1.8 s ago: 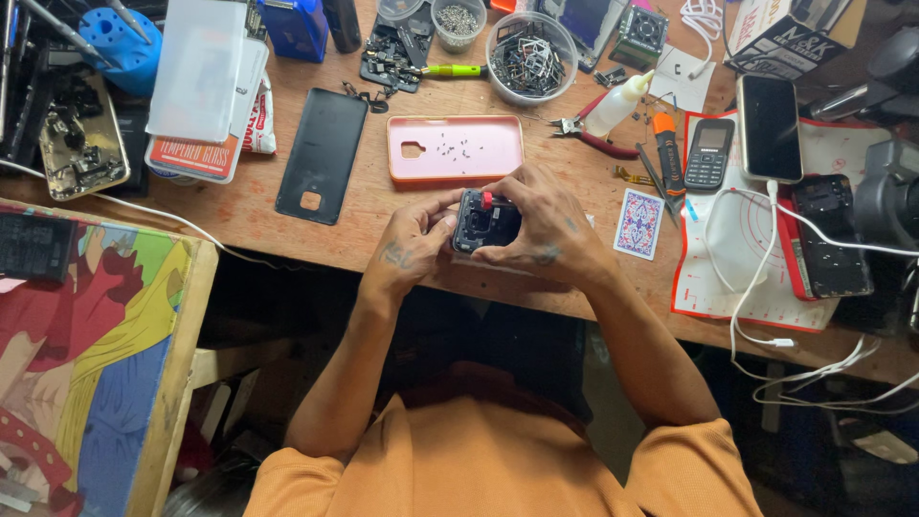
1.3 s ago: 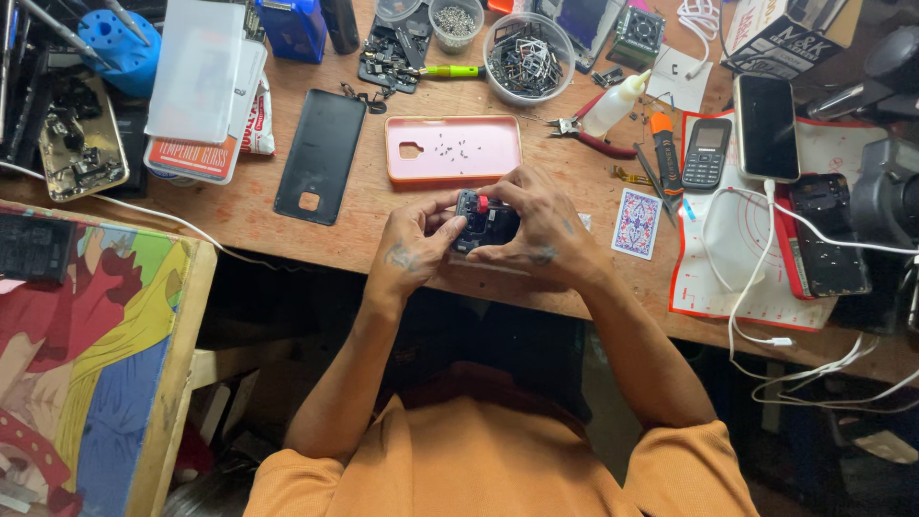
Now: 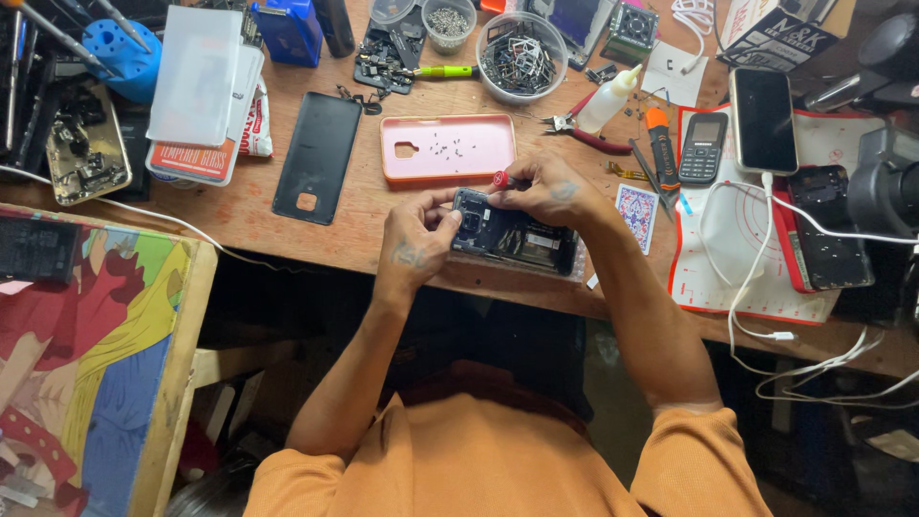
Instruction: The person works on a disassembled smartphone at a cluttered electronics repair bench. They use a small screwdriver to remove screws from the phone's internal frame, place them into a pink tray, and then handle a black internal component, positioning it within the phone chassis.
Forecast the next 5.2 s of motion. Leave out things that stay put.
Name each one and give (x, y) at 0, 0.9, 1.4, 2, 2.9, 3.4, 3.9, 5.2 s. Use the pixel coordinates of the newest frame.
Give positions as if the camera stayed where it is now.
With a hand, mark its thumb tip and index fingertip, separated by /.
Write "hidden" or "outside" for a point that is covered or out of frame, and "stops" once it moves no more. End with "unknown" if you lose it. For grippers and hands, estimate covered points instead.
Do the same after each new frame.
left hand: (457, 211)/(462, 197) (463, 181)/(463, 196) (472, 209)/(464, 184) (478, 238)/(460, 174) (479, 243)/(456, 175) (479, 243)/(457, 174) (480, 242)/(458, 173) (472, 227)/(461, 188)
right hand: (493, 203)/(496, 201) (500, 201)/(495, 199) (501, 198)/(500, 193) (492, 240)/(498, 189) (494, 247)/(495, 191) (493, 247)/(491, 190) (499, 248)/(490, 187) (497, 241)/(489, 179)

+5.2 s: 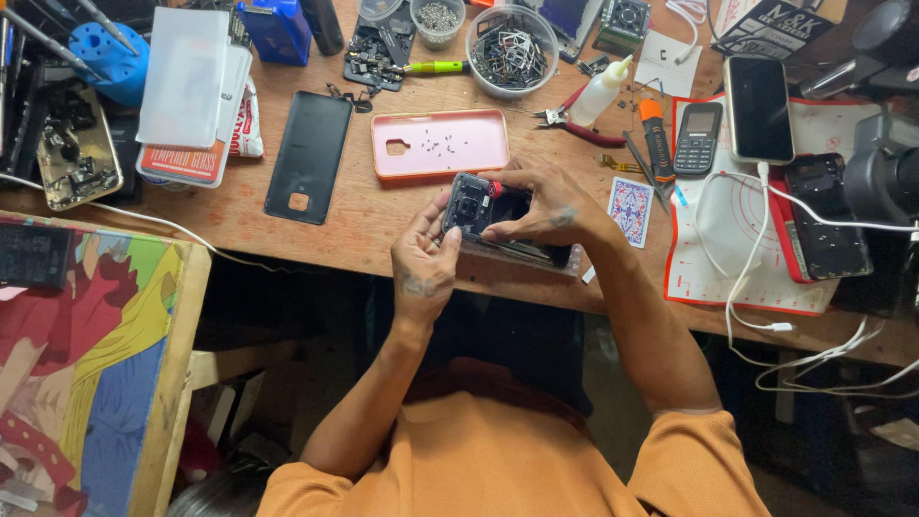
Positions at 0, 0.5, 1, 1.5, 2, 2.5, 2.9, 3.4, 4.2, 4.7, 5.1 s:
small red-capped screwdriver: (498, 188) (496, 188) (497, 188) (499, 181) (498, 175) (499, 178) (538, 215) (545, 200) (508, 136) (510, 139) (504, 170)
left hand: (462, 229)/(450, 190) (473, 236)/(453, 192) (469, 236)/(453, 195) (456, 227)/(453, 195) (457, 228)/(452, 196) (459, 228)/(454, 196) (465, 233)/(452, 197) (476, 258)/(448, 202) (429, 236)/(436, 202) (426, 234)/(434, 199) (428, 234)/(443, 212)
right hand: (488, 242)/(478, 180) (484, 240)/(478, 178) (486, 241)/(481, 180) (498, 196)/(489, 190) (489, 190)/(487, 190) (487, 191)/(483, 186) (518, 252)/(532, 200) (541, 207)/(543, 192) (499, 135)/(520, 109) (501, 138)/(523, 110) (493, 174)/(514, 143)

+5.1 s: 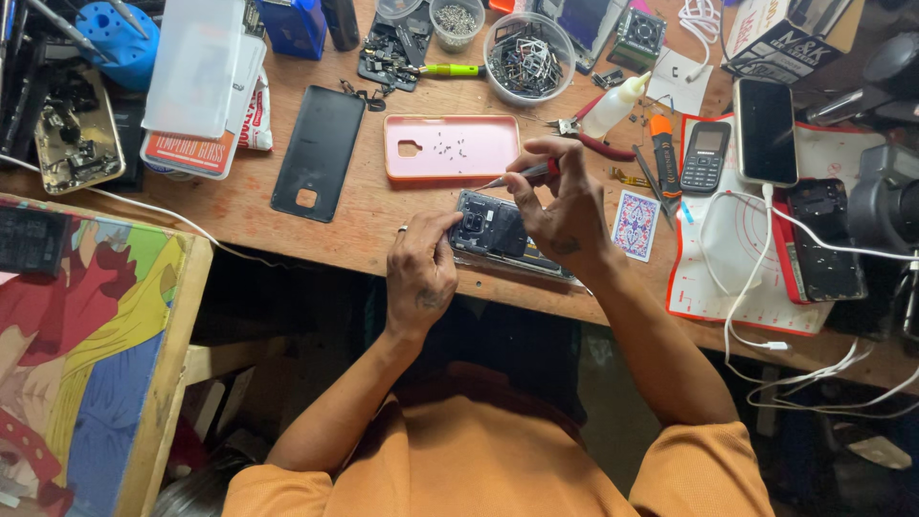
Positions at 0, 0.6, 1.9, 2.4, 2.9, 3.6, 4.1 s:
small red-capped screwdriver: (523, 175) (512, 174) (514, 175) (514, 172) (514, 171) (484, 163) hidden
left hand: (442, 235)/(458, 214) (444, 235)/(461, 215) (447, 230)/(464, 189) (447, 227)/(459, 191) (456, 226)/(462, 203) (498, 261)/(471, 210) (498, 261)/(471, 210)
right hand: (511, 178)/(534, 148) (501, 177)/(516, 146) (498, 179)/(515, 147) (498, 177)/(514, 145) (499, 175)/(515, 141) (481, 171)/(467, 122) (460, 166)/(457, 134)

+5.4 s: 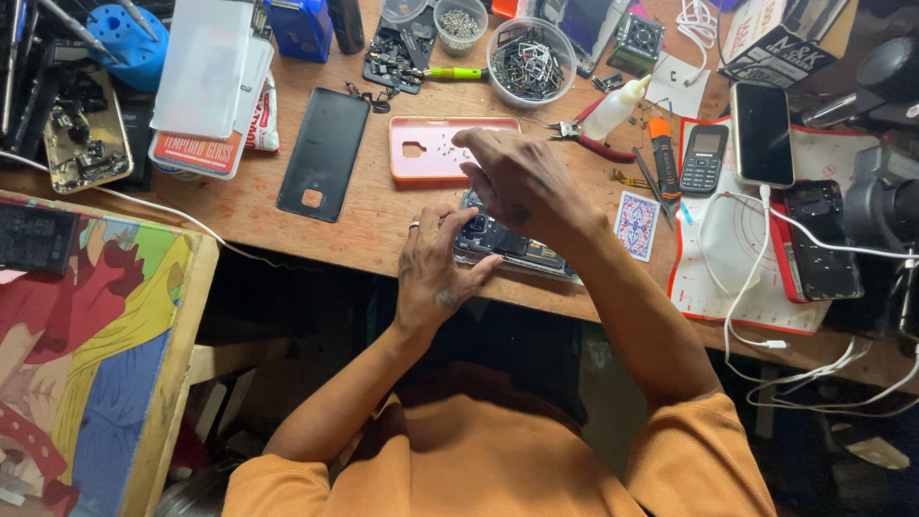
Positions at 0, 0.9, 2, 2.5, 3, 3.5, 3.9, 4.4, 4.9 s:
small red-capped screwdriver: hidden (504, 140) (512, 147) (511, 149) (513, 143) (520, 150) (515, 144) stops
right hand: (467, 167)/(462, 139) (489, 141)/(509, 115) (497, 147)/(516, 124) (494, 148)/(514, 124) (500, 143)/(520, 119) (507, 149)/(527, 125) (502, 144)/(522, 121) stops

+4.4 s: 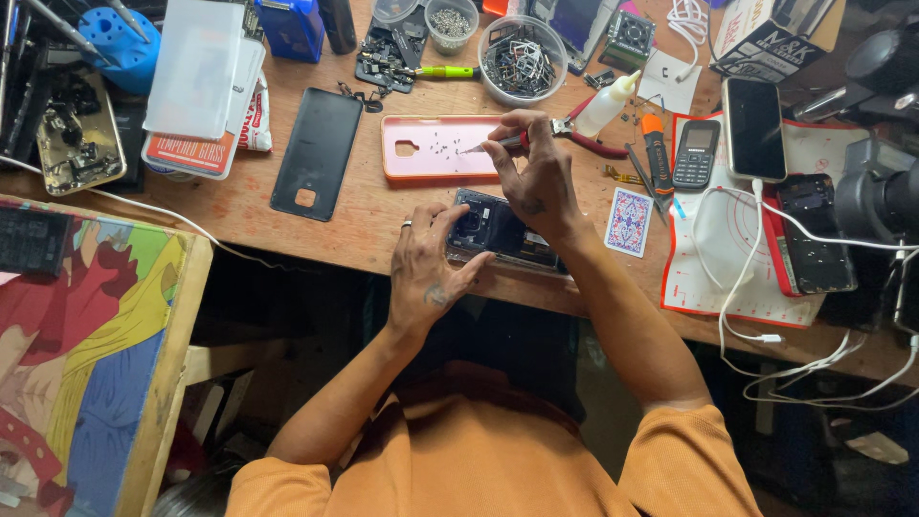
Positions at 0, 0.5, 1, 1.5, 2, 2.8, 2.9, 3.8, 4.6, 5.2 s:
small red-capped screwdriver: (504, 144) (506, 145) (549, 200) (544, 215) (543, 216) (543, 215) (544, 215) (538, 215) (506, 204) hidden
left hand: (491, 259)/(465, 209) (492, 260)/(464, 208) (495, 257)/(468, 206) (497, 257)/(469, 206) (499, 260)/(485, 212) stops
right hand: (486, 144)/(508, 122) (491, 146)/(513, 121) (530, 202)/(555, 174) (529, 221)/(554, 191) (528, 223)/(551, 192) (527, 221)/(553, 192) (529, 220)/(554, 192) (524, 221)/(548, 190) (502, 210)/(492, 158) (480, 217)/(483, 181)

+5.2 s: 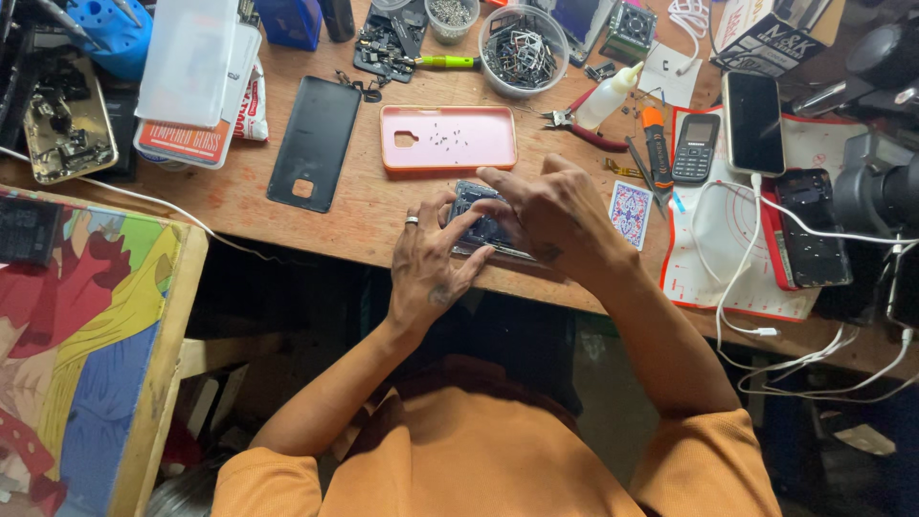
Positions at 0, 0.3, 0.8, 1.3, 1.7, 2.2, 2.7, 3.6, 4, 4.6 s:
small red-capped screwdriver: hidden hidden hidden hidden (522, 183) (504, 132) (505, 130) (549, 180) (559, 182) (569, 190)
left hand: (493, 254)/(477, 211) (493, 254)/(479, 209) (493, 254)/(479, 208) (493, 253)/(478, 209) (491, 254)/(478, 211) (491, 254)/(478, 213) (492, 254)/(478, 212) (493, 193)/(490, 179) (491, 187)/(488, 184) (496, 181)/(497, 184)
right hand: (478, 212)/(481, 174) (487, 202)/(480, 178) (487, 201)/(486, 177) (494, 212)/(497, 190) (504, 195)/(514, 154) (492, 135)/(509, 106) (493, 134)/(511, 104) (535, 182)/(565, 146) (543, 185)/(576, 150) (558, 192)/(591, 165)

